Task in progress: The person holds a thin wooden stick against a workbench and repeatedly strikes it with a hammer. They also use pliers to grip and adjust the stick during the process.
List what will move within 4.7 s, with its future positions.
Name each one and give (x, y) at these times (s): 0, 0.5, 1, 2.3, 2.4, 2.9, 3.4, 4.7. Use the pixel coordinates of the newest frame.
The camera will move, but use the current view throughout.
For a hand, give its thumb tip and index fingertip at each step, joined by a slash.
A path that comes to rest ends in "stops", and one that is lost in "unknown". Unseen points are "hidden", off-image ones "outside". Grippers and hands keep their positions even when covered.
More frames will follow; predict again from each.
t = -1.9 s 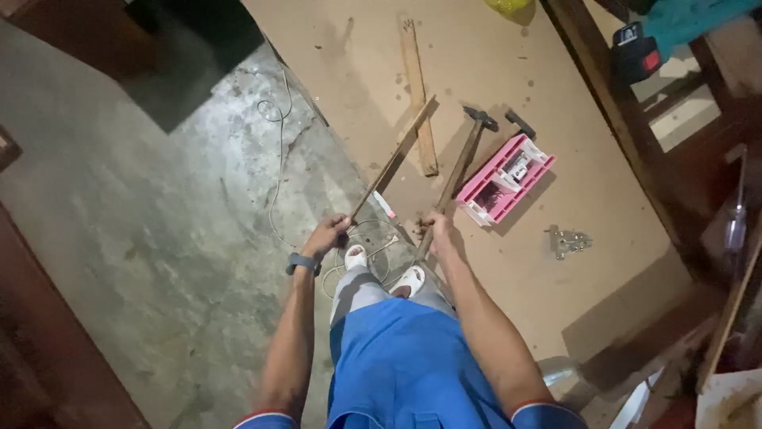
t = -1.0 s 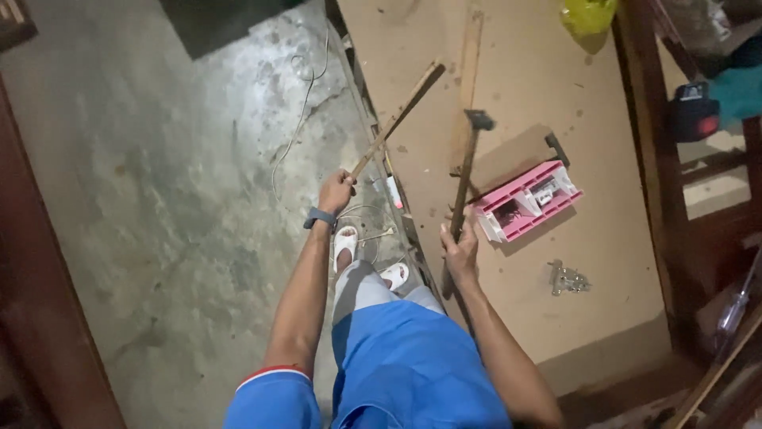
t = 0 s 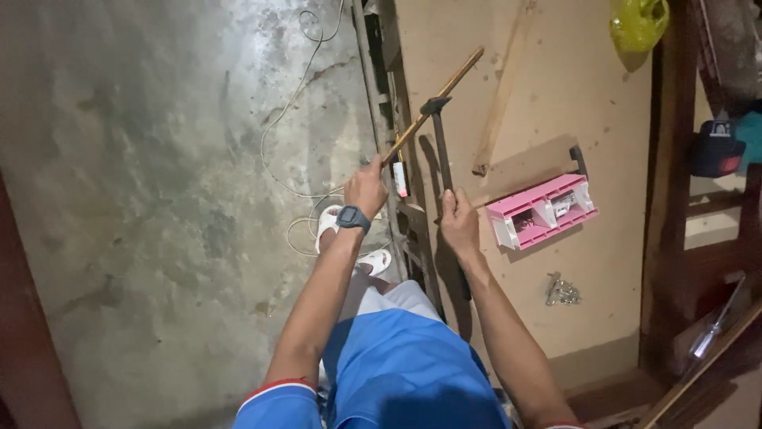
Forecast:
thin reddish-brown wooden stick: (421, 119) (421, 122) (421, 123) (457, 132) (462, 130) (506, 127) (484, 131) (418, 122)
long-handled hammer with pointed head: (448, 188) (448, 188) (453, 192) (474, 245) (474, 245) (474, 245) (474, 245) (464, 213)
left hand: (379, 177)/(381, 161) (375, 179)/(380, 163) (378, 179)/(380, 164) (413, 209)/(409, 235) (413, 208)/(411, 238) (472, 253)/(464, 241) (461, 239)/(465, 234) (385, 156)/(385, 166)
right hand: (448, 191)/(446, 203) (451, 197)/(446, 206) (455, 196)/(447, 208) (454, 153)/(455, 142) (455, 152)/(457, 146) (479, 175)/(481, 167) (479, 163)/(477, 161) (446, 230)/(474, 198)

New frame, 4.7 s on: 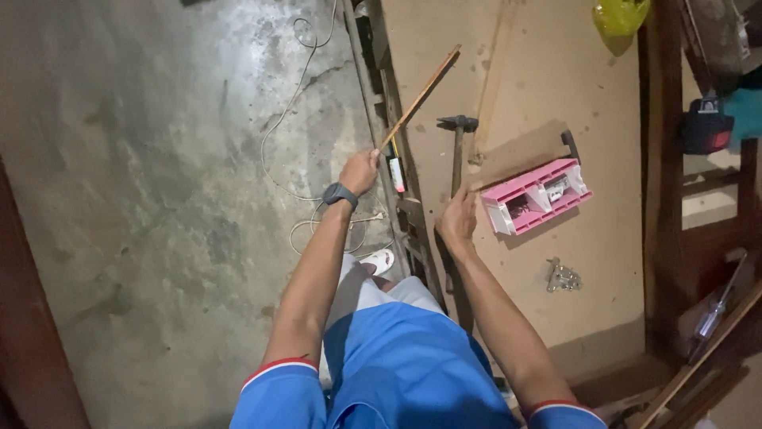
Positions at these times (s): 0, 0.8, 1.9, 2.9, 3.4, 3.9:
thin reddish-brown wooden stick: (407, 114) (413, 114) (391, 81) (436, 69) (411, 71) (408, 68)
long-handled hammer with pointed head: (456, 200) (451, 187) (439, 213) stops
left hand: (377, 149)/(377, 160) (382, 148)/(383, 168) (362, 135)/(358, 135) (406, 103)/(395, 89) (379, 146)/(370, 134) (382, 115)/(371, 116)
right hand: (439, 219)/(466, 186) (452, 167)/(440, 180) (466, 223)/(472, 212) (598, 428)/outside (683, 356)/(691, 349) (678, 341)/(685, 334)

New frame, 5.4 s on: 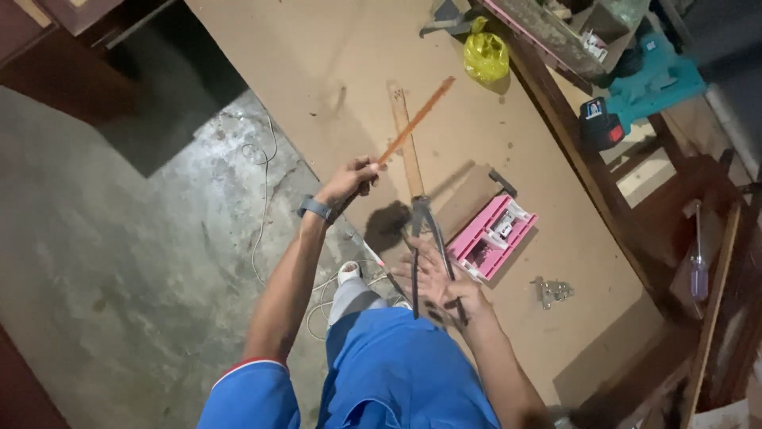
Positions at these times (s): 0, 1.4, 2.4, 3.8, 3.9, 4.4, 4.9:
thin reddish-brown wooden stick: (388, 153) (436, 161) (404, 171) (372, 132) (370, 135) (359, 131) (359, 131)
long black pincer pliers: (429, 248) (440, 227) (413, 225) (460, 191) (466, 191) (556, 279) (520, 295)
left hand: (377, 169)/(383, 167) (408, 172)/(412, 174) (425, 180)/(410, 179) (371, 149)/(363, 130) (369, 150)/(359, 129) (435, 177)/(434, 169) (423, 170)/(427, 161)
right hand: (447, 304)/(412, 243) (467, 276)/(427, 225) (406, 224)/(398, 234) (461, 224)/(441, 195) (471, 220)/(453, 192) (531, 296)/(543, 284) (502, 303)/(528, 299)

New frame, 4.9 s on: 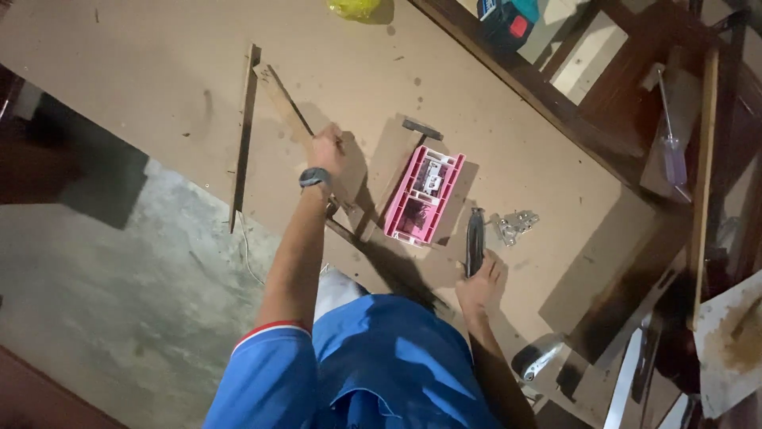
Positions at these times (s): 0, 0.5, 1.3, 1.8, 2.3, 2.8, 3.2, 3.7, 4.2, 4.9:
thin reddish-brown wooden stick: (242, 137) (242, 137) (242, 137) (251, 154) (255, 189) (266, 216) (272, 231) stops
small hammer with block head: (402, 174) (402, 174) (402, 174) (402, 182) (415, 157) (361, 212) (364, 200) (316, 228) (312, 226) (315, 215)
left hand: (341, 146)/(341, 134) (357, 142)/(351, 132) (298, 193)/(280, 182) (241, 214)/(247, 219) (243, 219)/(264, 223) (269, 246)/(283, 258) (272, 263)/(288, 267) (278, 269)/(290, 270) stops
right hand: (461, 260)/(486, 247) (457, 263)/(484, 246) (404, 254)/(406, 232) (355, 206)/(383, 180) (392, 170)/(404, 159) (357, 242)/(350, 255) (354, 246)/(352, 246) (313, 268)/(324, 250) (315, 266)/(323, 264) (314, 251)/(315, 238)

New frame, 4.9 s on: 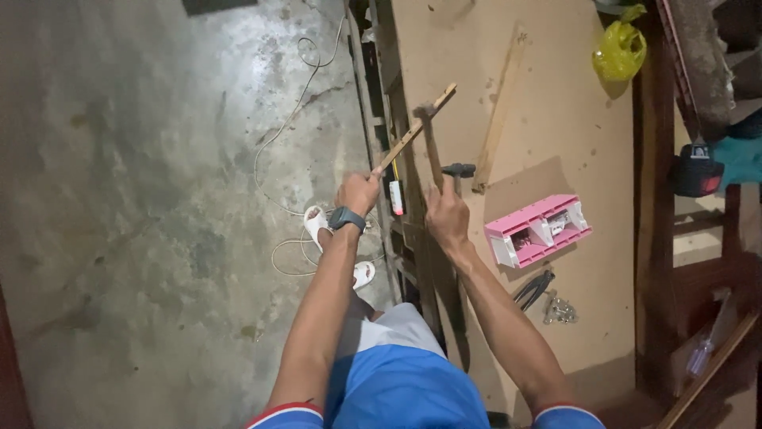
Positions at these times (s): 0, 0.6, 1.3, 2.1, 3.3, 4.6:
small hammer with block head: (436, 166) (427, 174) (444, 171) (448, 169) (444, 188) (460, 161)
right hand: (433, 189)/(437, 181) (427, 193)/(434, 191) (435, 194)/(439, 186) (438, 194)/(443, 187) (427, 204)/(430, 202) (444, 186)/(452, 178)

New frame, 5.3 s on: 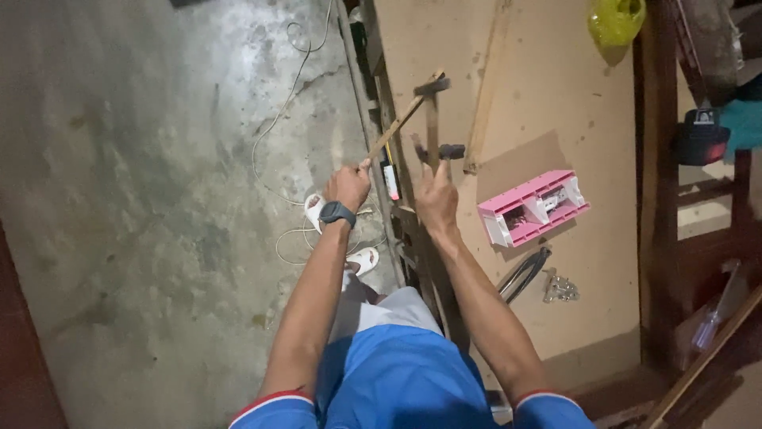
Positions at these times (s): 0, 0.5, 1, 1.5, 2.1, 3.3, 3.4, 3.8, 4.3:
small hammer with block head: (433, 143) (432, 156) (418, 165) (423, 160) (456, 145) (436, 169) (415, 169) (421, 165) (432, 148)
right hand: (420, 173)/(432, 161) (421, 181)/(423, 183) (419, 186)/(424, 190) (422, 172)/(424, 178) (436, 171)/(441, 166) (421, 184)/(427, 187) (418, 184)/(424, 191) (421, 186)/(430, 183) (431, 176)/(436, 164)

